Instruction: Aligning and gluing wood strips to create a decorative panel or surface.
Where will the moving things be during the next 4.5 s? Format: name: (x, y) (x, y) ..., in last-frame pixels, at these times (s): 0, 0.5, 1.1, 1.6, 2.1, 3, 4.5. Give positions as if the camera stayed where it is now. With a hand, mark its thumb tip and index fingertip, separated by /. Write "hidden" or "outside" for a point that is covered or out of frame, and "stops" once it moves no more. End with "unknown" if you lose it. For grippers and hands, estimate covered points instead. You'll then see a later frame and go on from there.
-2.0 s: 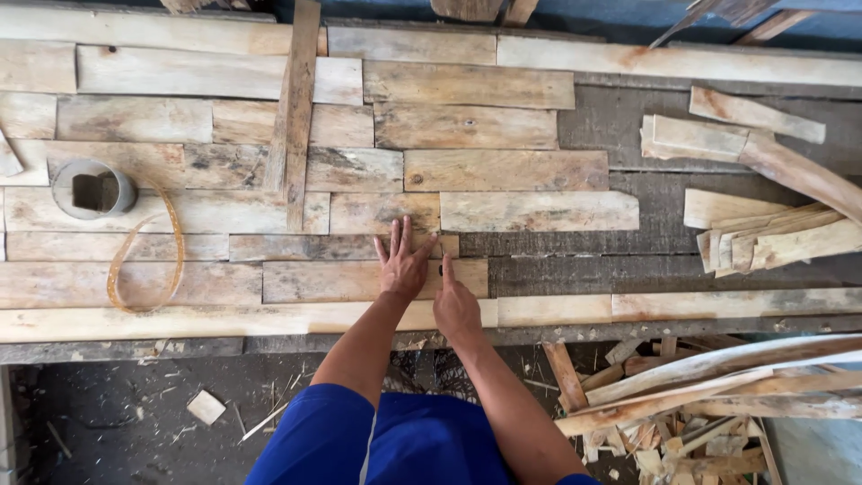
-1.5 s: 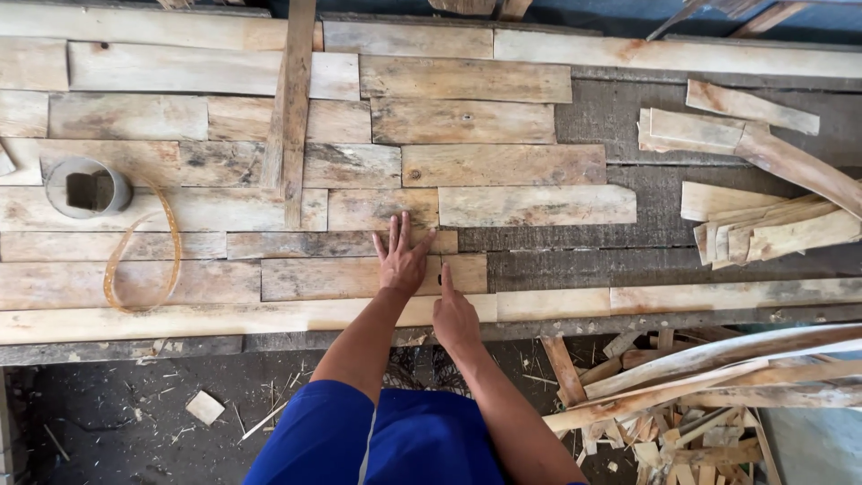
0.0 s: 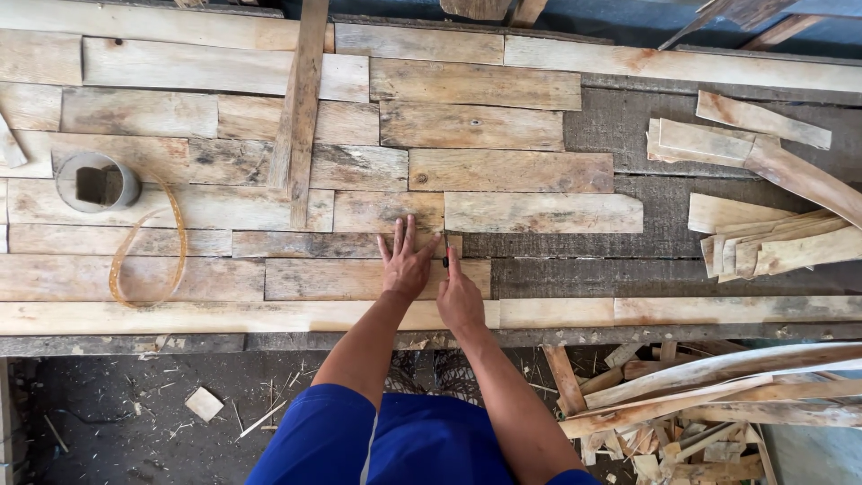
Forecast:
red utility knife: (446, 261) (446, 277) (447, 284) (447, 262) (446, 264) (477, 276) (491, 273)
right hand: (443, 280)/(457, 246) (442, 297)/(455, 263) (445, 302)/(456, 268) (446, 281)/(459, 246) (441, 284)/(456, 247) (473, 286)/(478, 279) (452, 245)/(462, 245)

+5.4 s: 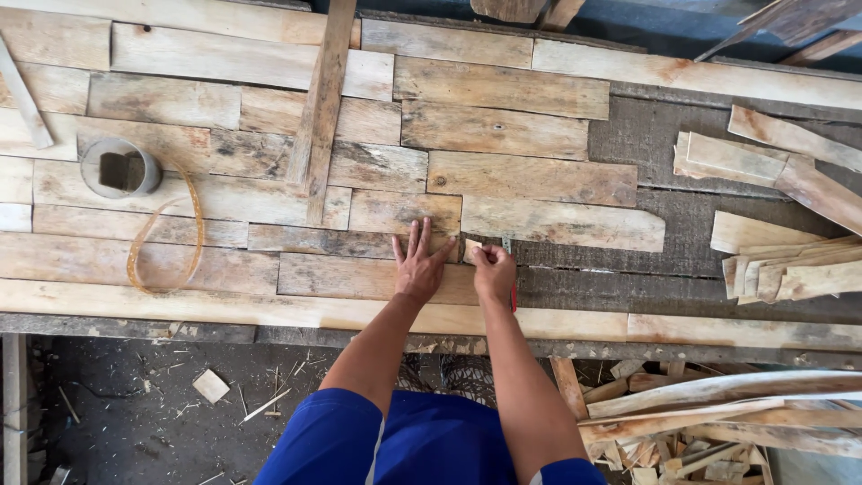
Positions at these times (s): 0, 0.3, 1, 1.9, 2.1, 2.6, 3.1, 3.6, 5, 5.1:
length of brown paper tape: (166, 253) (166, 253) (166, 253) (166, 253) (166, 253) (166, 253) (166, 253) (166, 253) (160, 245) (138, 251)
left hand: (439, 260)/(454, 240) (439, 259)/(454, 240) (439, 259)/(453, 240) (442, 255)/(452, 237) (443, 256)/(451, 235) (448, 268)/(446, 243) (428, 304)/(426, 301) (416, 307)/(415, 323) (208, 244)/(200, 219) (196, 242)/(193, 219)
right hand: (475, 248)/(481, 249) (484, 251)/(489, 249) (476, 260)/(473, 257) (468, 275)/(471, 259) (462, 280)/(472, 262) (463, 280)/(472, 261) (470, 290)/(481, 267) (474, 299)/(485, 273) (245, 275)/(253, 252) (242, 272)/(251, 249)

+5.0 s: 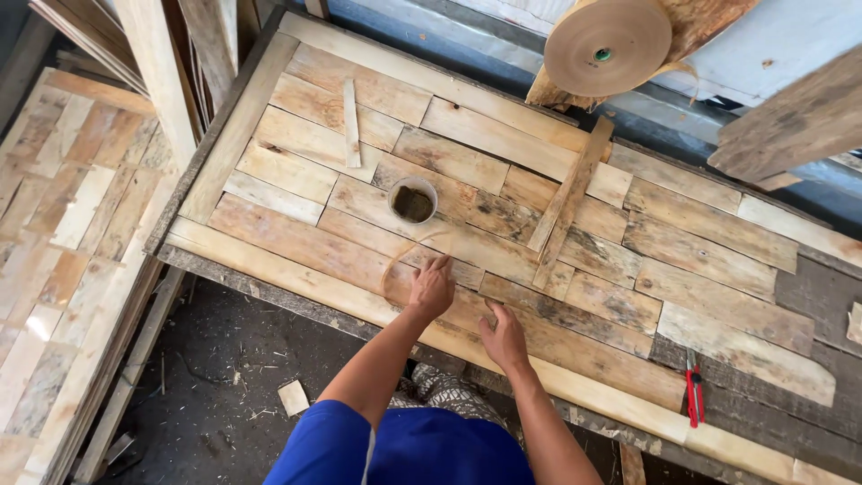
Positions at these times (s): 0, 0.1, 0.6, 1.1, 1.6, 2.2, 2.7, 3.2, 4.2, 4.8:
red utility knife: (694, 389) (694, 389) (694, 389) (694, 389) (694, 389) (711, 395) (698, 352) (567, 264) (499, 246) (501, 231)
length of brown paper tape: (404, 267) (400, 267) (404, 268) (480, 277) (629, 340) (666, 356) (654, 334) (535, 266) (431, 226) (441, 206)
left hand: (453, 280)/(450, 258) (459, 277)/(460, 258) (465, 263)/(459, 248) (528, 291)/(528, 290) (648, 347)/(644, 345) (685, 371)/(680, 369) (666, 343)/(665, 342) (542, 264)/(541, 262) (411, 220)/(412, 221) (424, 216)/(425, 199)
right hand: (481, 317)/(487, 299) (477, 313)/(481, 296) (475, 257)/(467, 255) (535, 291)/(527, 285) (651, 365)/(653, 357) (705, 407)/(728, 406) (687, 363)/(702, 361) (559, 274)/(569, 272) (486, 253)/(501, 261) (491, 243)/(508, 240)

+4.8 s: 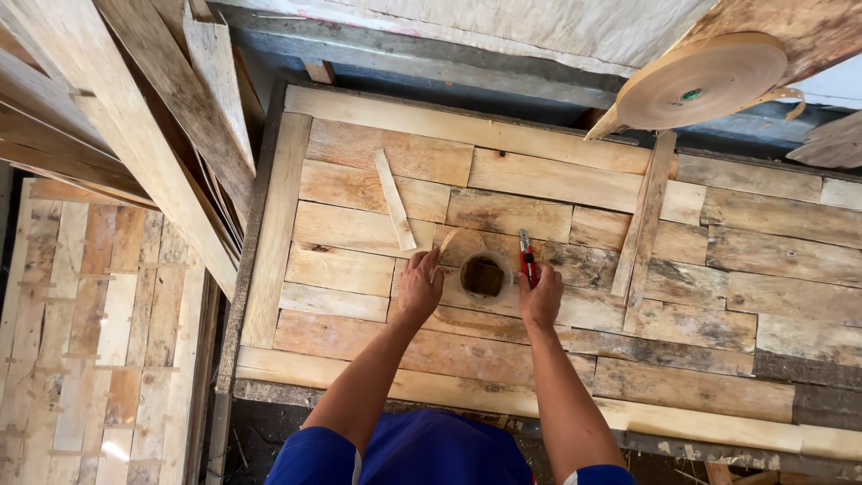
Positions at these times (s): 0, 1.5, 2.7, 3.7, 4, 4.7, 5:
length of brown paper tape: (451, 242) (451, 269) (462, 291) (453, 273) (428, 256) (394, 252) (421, 257)
plastic cup with sponge: (483, 275) (483, 207) stops
narrow pale veneer strip: (395, 199) (395, 199) (395, 199) (395, 199) (395, 199) (385, 196) (464, 204)
left hand: (441, 269)/(436, 249) (432, 278)/(434, 272) (440, 288)/(436, 288) (433, 293)/(444, 271) (431, 270)/(430, 271) (394, 253)/(395, 256) (422, 259)/(419, 258)
right hand: (518, 273)/(536, 265) (503, 217)/(506, 216) (471, 279)/(500, 272) (464, 268)/(462, 266) (429, 250)/(429, 248) (403, 238)/(412, 230) (457, 247)/(460, 245)

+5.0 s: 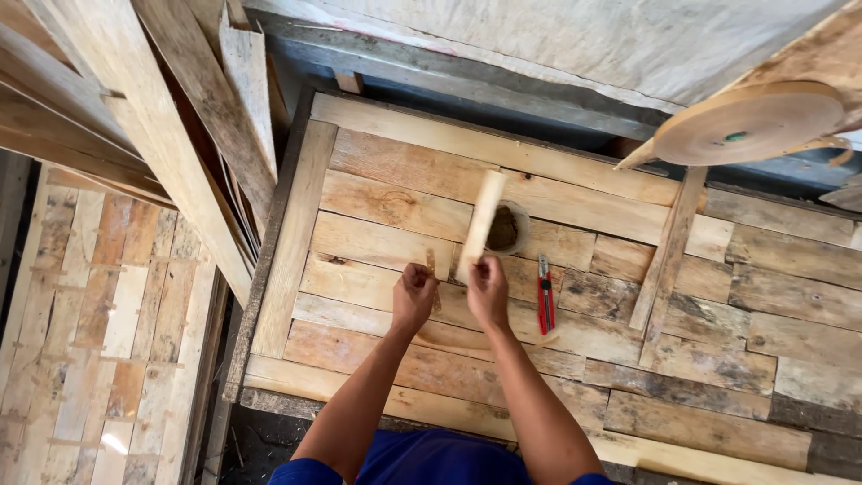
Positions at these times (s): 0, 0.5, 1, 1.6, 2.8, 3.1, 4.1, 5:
length of brown paper tape: (432, 273) (463, 285) (463, 312) (429, 304) (498, 240) (512, 225) (500, 230) (428, 231)
narrow pale veneer strip: (481, 225) (555, 282) (568, 276) stops
left hand: (433, 276)/(431, 274) (461, 293)/(466, 294) (468, 311)/(463, 306) (425, 288)/(426, 290) (485, 241)/(478, 250) (495, 227)/(489, 235) (494, 232)/(490, 240) (424, 225)/(428, 235)
right hand: (469, 266)/(473, 263) (532, 302)/(543, 304) (473, 306)/(466, 307) (441, 286)/(441, 287) (526, 231)/(526, 233) (532, 219)/(536, 223) (502, 222)/(537, 228) (447, 210)/(446, 210)

